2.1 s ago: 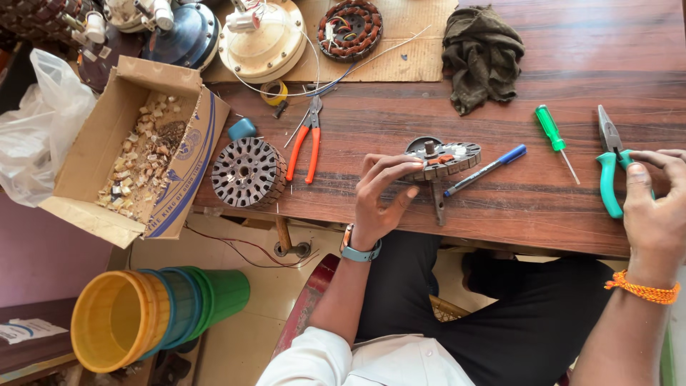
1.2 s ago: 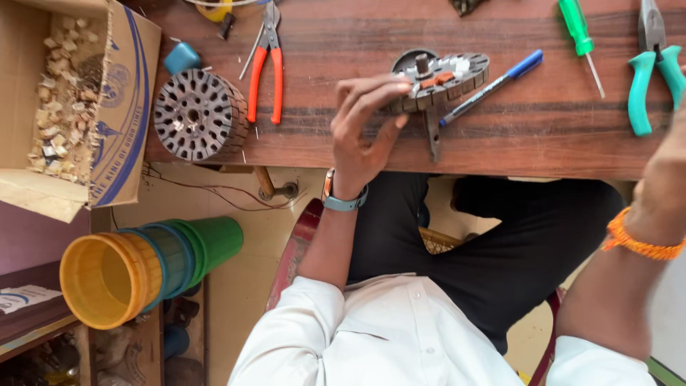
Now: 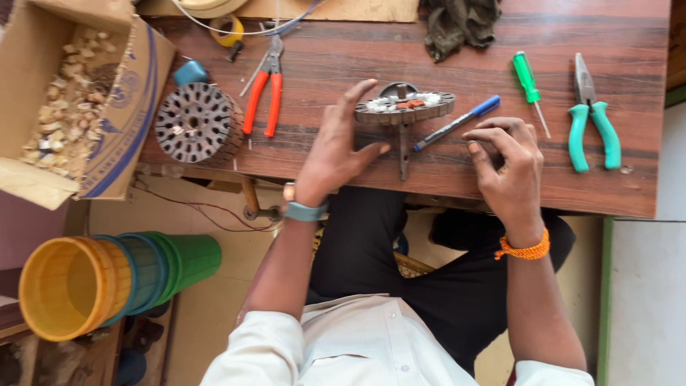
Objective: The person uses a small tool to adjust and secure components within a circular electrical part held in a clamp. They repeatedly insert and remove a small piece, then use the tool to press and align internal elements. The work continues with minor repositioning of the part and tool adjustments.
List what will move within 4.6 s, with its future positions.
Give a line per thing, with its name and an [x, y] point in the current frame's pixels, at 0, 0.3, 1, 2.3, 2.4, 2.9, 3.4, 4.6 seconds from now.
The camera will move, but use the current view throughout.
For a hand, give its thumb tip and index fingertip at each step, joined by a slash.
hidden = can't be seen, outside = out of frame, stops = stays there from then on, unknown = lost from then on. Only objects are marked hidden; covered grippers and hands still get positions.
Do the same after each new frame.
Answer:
slotted metal stator with shaft: [404, 108] [419, 111] [409, 116] [426, 118] [425, 119] [409, 120] [403, 118] [422, 116]
thin copper wire: hidden hidden hidden [434, 125] [435, 120] [423, 116] [411, 111] [435, 111]
left hand: [385, 151]/[370, 81] [409, 150]/[412, 87] [356, 128]/[353, 108] [420, 135]/[408, 112] [418, 134]/[409, 112] [416, 140]/[400, 97] [409, 101]/[417, 96] [430, 132]/[419, 103]
right hand: [473, 143]/[470, 135] [473, 146]/[471, 137] [476, 156]/[476, 154] [449, 129]/[453, 131] [446, 116]/[450, 121] [423, 80]/[430, 70] [407, 119]/[412, 114] [452, 109]/[450, 113]

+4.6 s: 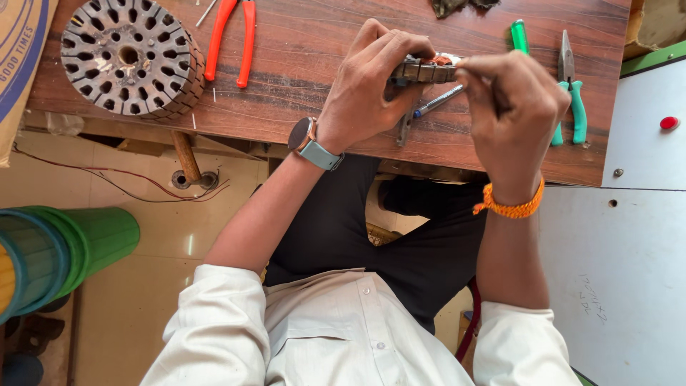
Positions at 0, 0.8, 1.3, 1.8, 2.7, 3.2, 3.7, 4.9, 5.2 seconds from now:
slotted metal stator with shaft: [426, 70] [416, 69] [430, 63] [433, 63] [437, 64] [436, 62] [434, 59] [437, 64] [440, 64]
thin copper wire: [448, 64] [428, 58] [424, 76] hidden hidden hidden hidden hidden hidden
left hand: [428, 89]/[428, 54] [422, 53]/outside [420, 58]/[428, 29] [436, 85]/[435, 42] [418, 84]/[432, 46] [425, 82]/[430, 46] [423, 50]/outside [424, 84]/[437, 38] [419, 82]/[433, 45]
right hand: [467, 64]/[466, 68] [431, 68]/[443, 60] [416, 108]/[422, 108] [447, 128]/[445, 125] [471, 22]/[480, 25] [481, 18]/[493, 24] outside [445, 120]/[449, 118] [478, 90]/[489, 98]

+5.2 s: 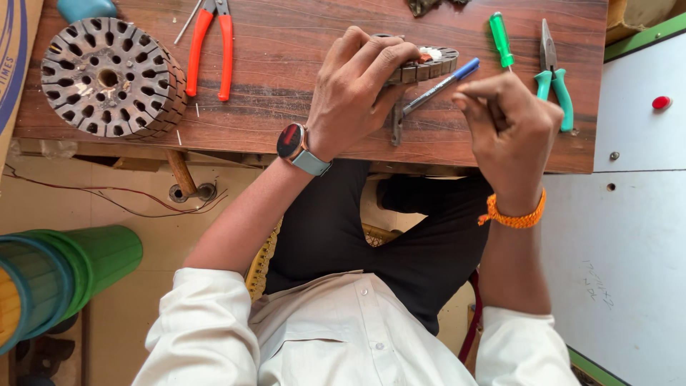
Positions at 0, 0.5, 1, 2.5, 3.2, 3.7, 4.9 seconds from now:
slotted metal stator with shaft: [420, 65] [419, 67] [403, 67] [418, 66] [410, 68] [402, 69] [415, 65]
thin copper wire: hidden hidden hidden [433, 64] [418, 66] [408, 68] [429, 64]
left hand: [402, 84]/[411, 48] [400, 81]/[414, 49] [387, 43]/outside [405, 82]/[408, 43] [401, 45]/[389, 14] [402, 49]/[399, 10] [400, 82]/[404, 47]
right hand: [460, 89]/[471, 96] [443, 26]/[453, 35] [402, 12]/[417, 3] [455, 66]/[457, 64] [417, 14]/[425, 4] [405, 84]/[415, 81] [448, 65]/[460, 70]

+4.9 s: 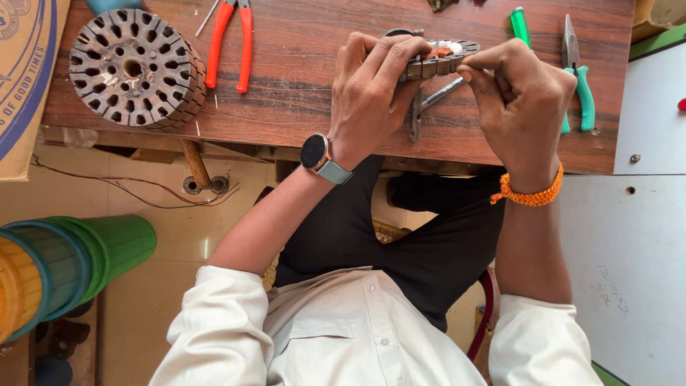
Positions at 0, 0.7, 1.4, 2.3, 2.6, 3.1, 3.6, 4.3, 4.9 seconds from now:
slotted metal stator with shaft: [434, 61] [433, 61] [422, 58] [410, 63] [425, 57] [438, 57] [438, 59] [439, 58] [412, 67]
thin copper wire: [448, 60] [454, 53] hidden [422, 56] [425, 66] [438, 59] [453, 51] [439, 52] [428, 53]
left hand: [418, 78]/[424, 43] [419, 79]/[424, 42] [412, 35]/outside [419, 39]/outside [422, 40]/outside [429, 74]/[437, 34] [419, 76]/[431, 40] [417, 81]/[433, 43] [417, 51]/[427, 7]
right hand: [468, 61]/[479, 66] [468, 44]/[478, 48] [426, 4]/outside [425, 65]/[438, 60] [430, 91]/[434, 89] [472, 117]/[468, 111] [471, 48]/[482, 53] outside [439, 48]/[453, 48]

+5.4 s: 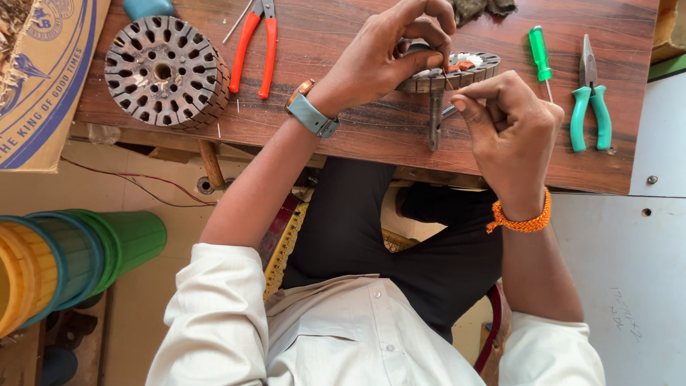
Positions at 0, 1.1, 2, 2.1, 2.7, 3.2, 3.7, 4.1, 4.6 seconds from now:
slotted metal stator with shaft: [447, 73] [455, 74] [445, 76] [444, 77] [445, 72] [461, 74] [466, 74] [450, 79] [436, 84]
thin copper wire: [448, 83] [473, 63] hidden hidden [441, 80] [460, 72] [480, 63] [466, 67] [450, 71]
left hand: [441, 58]/[447, 26] [438, 91]/[453, 58] [438, 51]/outside [443, 54]/outside [438, 57]/outside [458, 93]/[463, 52] [440, 92]/[457, 57] [438, 65]/outside [439, 65]/outside
right hand: [456, 93]/[465, 101] [490, 59]/[492, 61] [458, 11]/[467, 9] [454, 14]/[464, 7] [446, 96]/[454, 95] [482, 123]/[481, 122] [495, 50]/[508, 57] [461, 34]/[468, 26] [455, 75]/[472, 65]

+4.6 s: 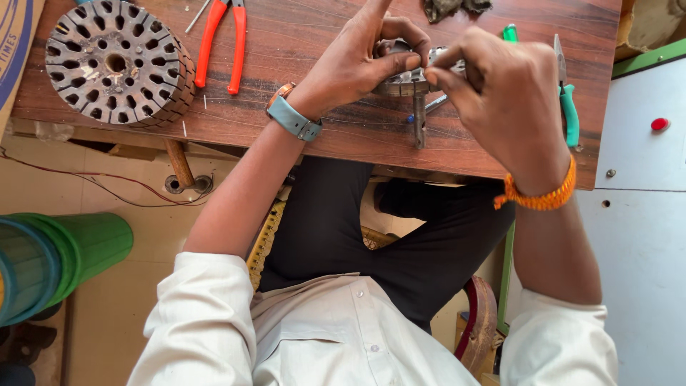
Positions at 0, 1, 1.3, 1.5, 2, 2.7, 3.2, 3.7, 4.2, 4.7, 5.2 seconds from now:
slotted metal stator with shaft: [411, 80] [424, 70] [423, 70] [423, 70] [433, 71] [430, 78] [437, 78] [418, 79] [422, 77] stops
thin copper wire: [424, 68] [421, 89] [420, 89] [419, 88] [430, 82] [447, 72] [436, 75] [426, 79] [418, 82] [418, 81] [414, 94]
left hand: [414, 61]/outside [412, 54]/outside [409, 57]/outside [411, 56]/outside [441, 118]/[433, 47] [416, 92]/[430, 62] [414, 100]/[425, 71] [411, 48]/outside [414, 68]/outside [413, 62]/outside [420, 68]/[431, 40]
right hand: [430, 72]/[446, 62] [429, 123]/[432, 120] [434, 117]/[434, 111] [433, 120]/[433, 116] [433, 145]/[431, 138] [462, 72]/[467, 70] [455, 27]/[471, 37] [426, 9]/[440, 12] [422, 94]/[431, 95] [427, 103]/[437, 106] [414, 129]/[414, 129]

